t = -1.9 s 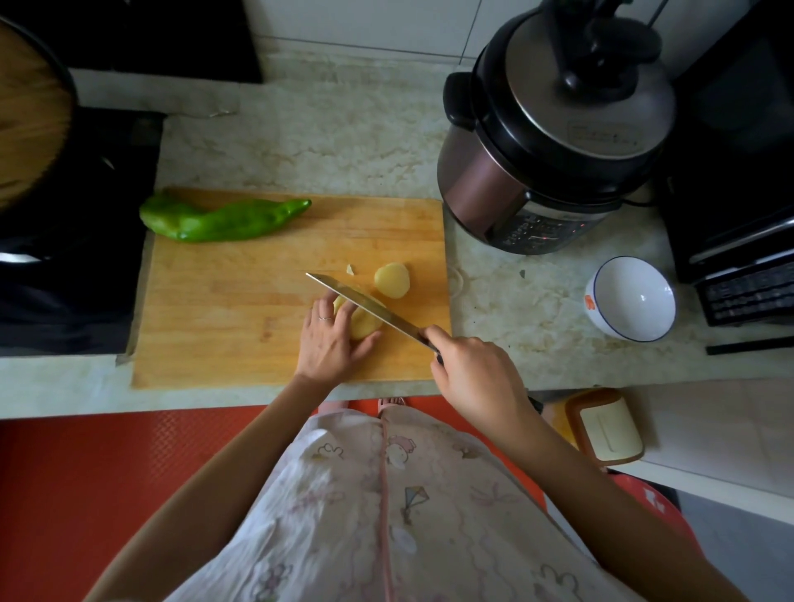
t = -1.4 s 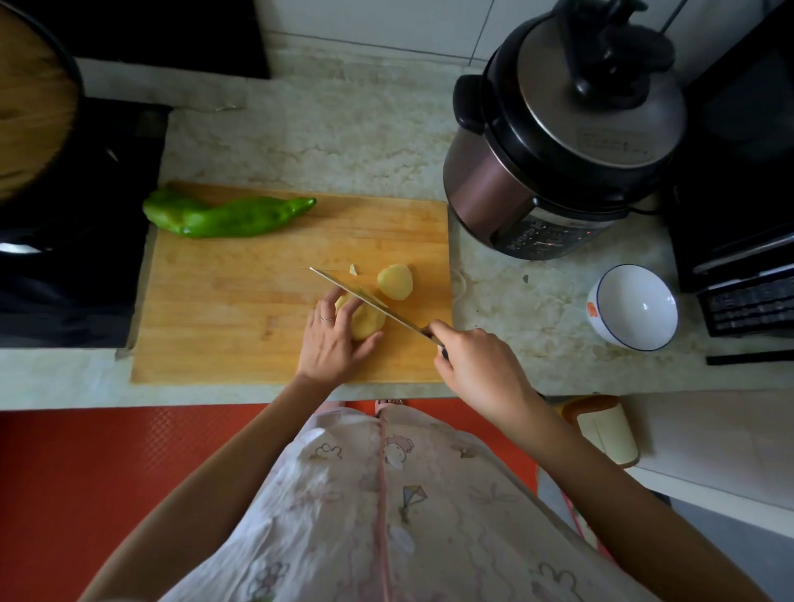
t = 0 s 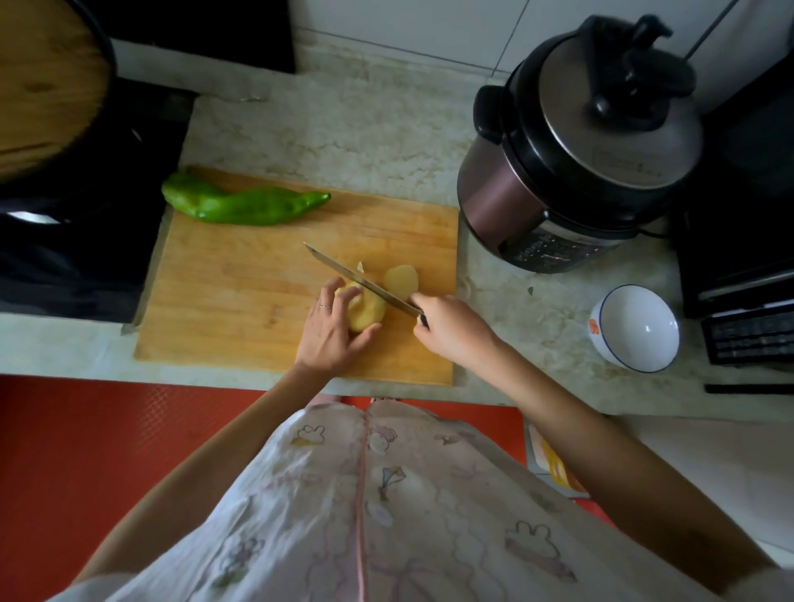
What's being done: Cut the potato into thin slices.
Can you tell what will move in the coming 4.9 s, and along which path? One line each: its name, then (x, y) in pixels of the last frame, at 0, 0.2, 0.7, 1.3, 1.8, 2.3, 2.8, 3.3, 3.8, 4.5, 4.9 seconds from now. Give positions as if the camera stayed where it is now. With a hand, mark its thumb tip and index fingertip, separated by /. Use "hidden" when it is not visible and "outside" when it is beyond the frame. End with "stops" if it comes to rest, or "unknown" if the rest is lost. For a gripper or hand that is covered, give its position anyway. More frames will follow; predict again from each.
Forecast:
cleaver with black handle: (377, 289) (385, 293) (381, 297) (418, 300) (443, 298) (447, 311) (460, 317) (507, 288) (467, 293) (434, 313) (407, 312)
peeled potato: (362, 308) (363, 307) (364, 311) (371, 320) (380, 326) (380, 326) (380, 326) (380, 326) (380, 326) (370, 326) (366, 320)
large potato slice: hidden hidden hidden (408, 287) (432, 280) (422, 289) (386, 242) (403, 277) stops
left hand: (383, 318)/(358, 289) (382, 317)/(358, 289) (382, 320)/(357, 290) (388, 327)/(348, 294) (350, 275)/(329, 247) (431, 304)/(448, 257) (381, 253)/(390, 224) (403, 278)/(409, 258) (372, 313)/(354, 281) (386, 340)/(365, 294) (382, 342)/(366, 303)
right hand: (420, 315)/(412, 298) (432, 323)/(420, 300) (411, 323)/(401, 297) (466, 346)/(452, 303) (488, 325)/(479, 294) (483, 320)/(469, 294) (520, 326)/(503, 306) (521, 344)/(526, 318) (490, 345)/(488, 324) (462, 355)/(458, 336) (427, 354)/(429, 332)

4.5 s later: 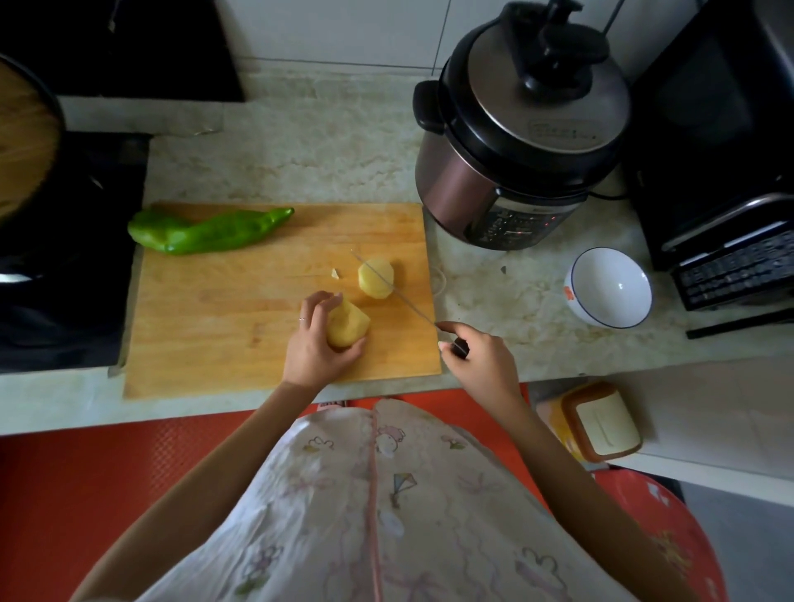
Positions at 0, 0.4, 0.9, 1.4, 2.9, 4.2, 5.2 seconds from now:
cleaver with black handle: (409, 304) (383, 308) (366, 315) (358, 323) (353, 313) (352, 297) (342, 290)
peeled potato: (345, 324) (341, 320) (341, 320) (338, 324) (337, 322) (333, 309) (333, 312)
left hand: (367, 338)/(340, 297) (365, 341)/(342, 305) (362, 342)/(345, 310) (362, 338)/(344, 309) (361, 333)/(342, 306) stops
right hand: (443, 340)/(436, 323) (408, 344)/(408, 323) (397, 353)/(395, 330) (402, 366)/(399, 353) (398, 340)/(399, 337) (403, 327)/(409, 332) (384, 323)/(386, 325)

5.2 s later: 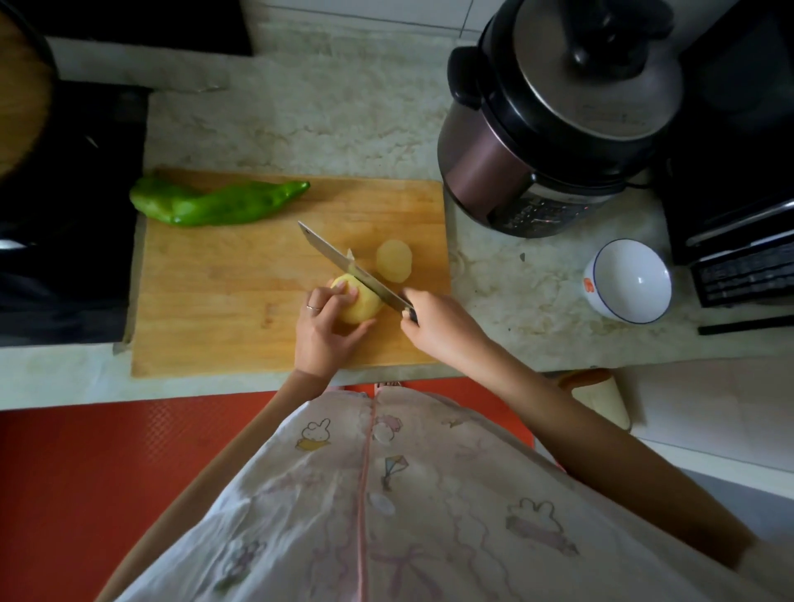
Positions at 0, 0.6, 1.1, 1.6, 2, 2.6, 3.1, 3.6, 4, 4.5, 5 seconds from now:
cleaver with black handle: (363, 274) (366, 279) (356, 273) (388, 266) (435, 255) (440, 261) (427, 260) (397, 285) (393, 294) (374, 301) (370, 297)
left hand: (373, 317)/(353, 295) (370, 315)/(349, 292) (371, 314)/(349, 292) (372, 317)/(345, 276) (366, 327)/(338, 270) (361, 321)/(338, 279) (356, 320)/(359, 283) (364, 317)/(350, 287) (356, 315)/(344, 289) stops
right hand: (406, 310)/(408, 313) (409, 312)/(408, 314) (394, 306)/(395, 304) (428, 302)/(416, 277) (477, 300)/(474, 260) (468, 306)/(467, 285) (449, 307)/(448, 290) (422, 328)/(418, 313) (420, 334)/(413, 313) (417, 348)/(402, 322) (411, 340)/(409, 335)

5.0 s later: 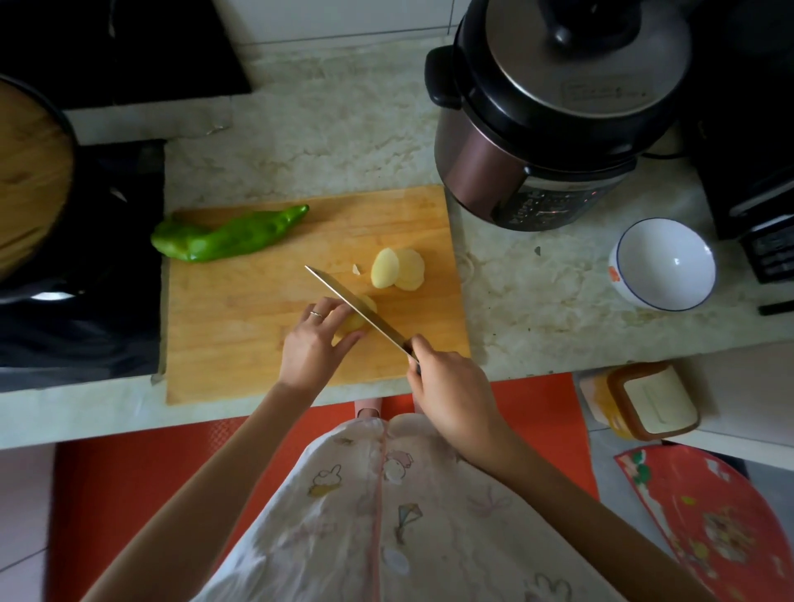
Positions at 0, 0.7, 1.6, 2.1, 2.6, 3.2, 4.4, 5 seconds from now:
cleaver with black handle: (367, 314) (364, 306) (363, 303) (354, 311) (353, 307) (354, 297) (358, 317) (358, 314)
right hand: (412, 354)/(412, 348) (405, 342)/(406, 338) (402, 337)/(395, 327) (394, 348)/(388, 334) (395, 342)/(393, 335) (393, 333)/(393, 333) (401, 359)/(391, 335) (400, 352)/(391, 336)

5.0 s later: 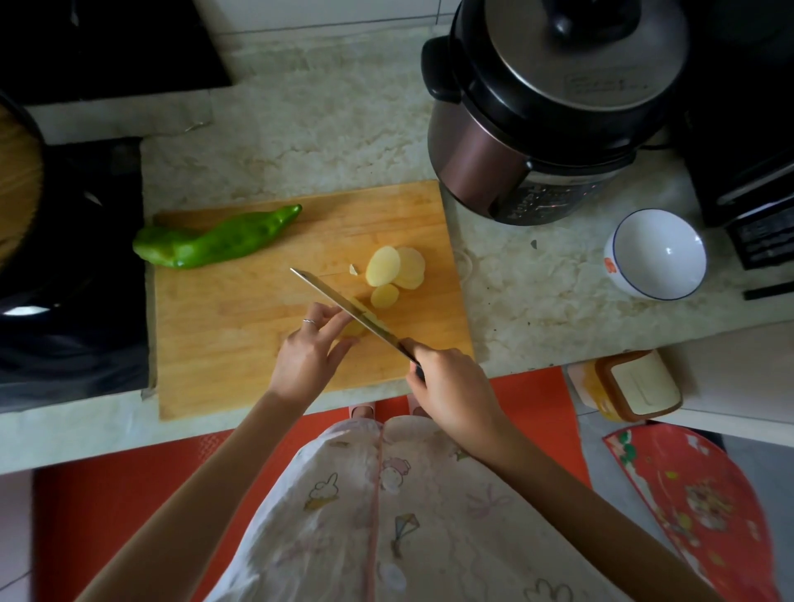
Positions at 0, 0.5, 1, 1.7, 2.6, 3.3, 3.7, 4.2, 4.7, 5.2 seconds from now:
cleaver with black handle: (362, 318) (358, 310) (347, 294) (409, 301) (359, 318) (353, 318) (352, 318) (349, 316) (348, 305) (329, 290)
left hand: (350, 339)/(350, 313) (354, 335)/(350, 311) (355, 335)/(355, 310) (358, 251)/(359, 253) (352, 337)/(354, 316) stops
right hand: (409, 355)/(398, 339) (403, 342)/(394, 331) (390, 324)/(394, 336) (449, 338)/(434, 303) (413, 373)/(405, 351) (402, 353)/(395, 340) (397, 353)/(393, 340) (397, 350)/(392, 332) (394, 338)/(392, 333) (374, 319)/(376, 323)

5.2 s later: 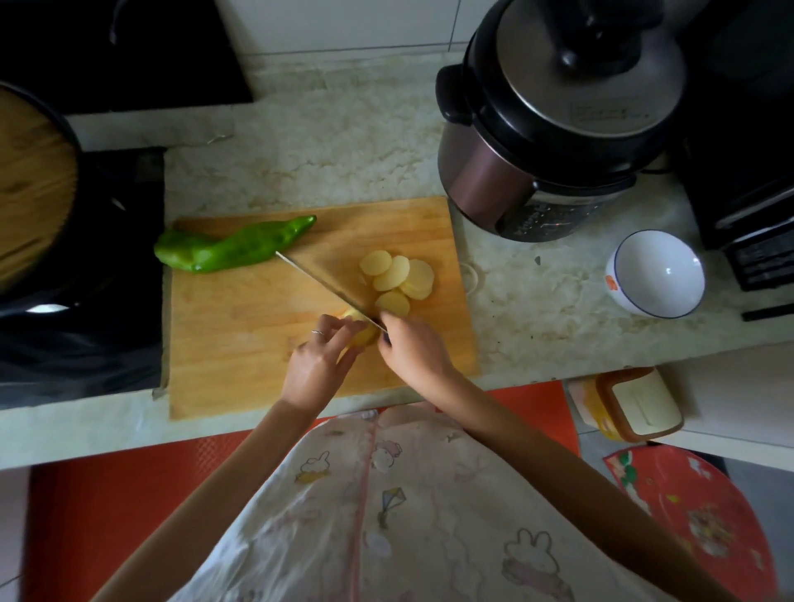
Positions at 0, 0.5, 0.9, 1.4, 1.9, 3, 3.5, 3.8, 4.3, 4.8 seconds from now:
cleaver with black handle: (340, 295) (404, 322) (404, 338) (431, 323) (378, 325) (373, 329) (362, 315) (354, 309) (361, 314) (362, 312)
thin potato slice: hidden (386, 303) (389, 284) (375, 285) stops
left hand: (358, 343)/(361, 322) (390, 311)/(399, 281) (388, 306)/(409, 280) (331, 259)/(340, 254) (362, 349)/(366, 322) (364, 341)/(363, 324) stops
right hand: (382, 325)/(385, 329) (452, 356)/(435, 317) (461, 367)/(444, 333) (477, 366)/(466, 344) (430, 365)/(420, 351) (425, 354)/(421, 348) (414, 344)/(412, 343) (408, 340)/(408, 341) stops

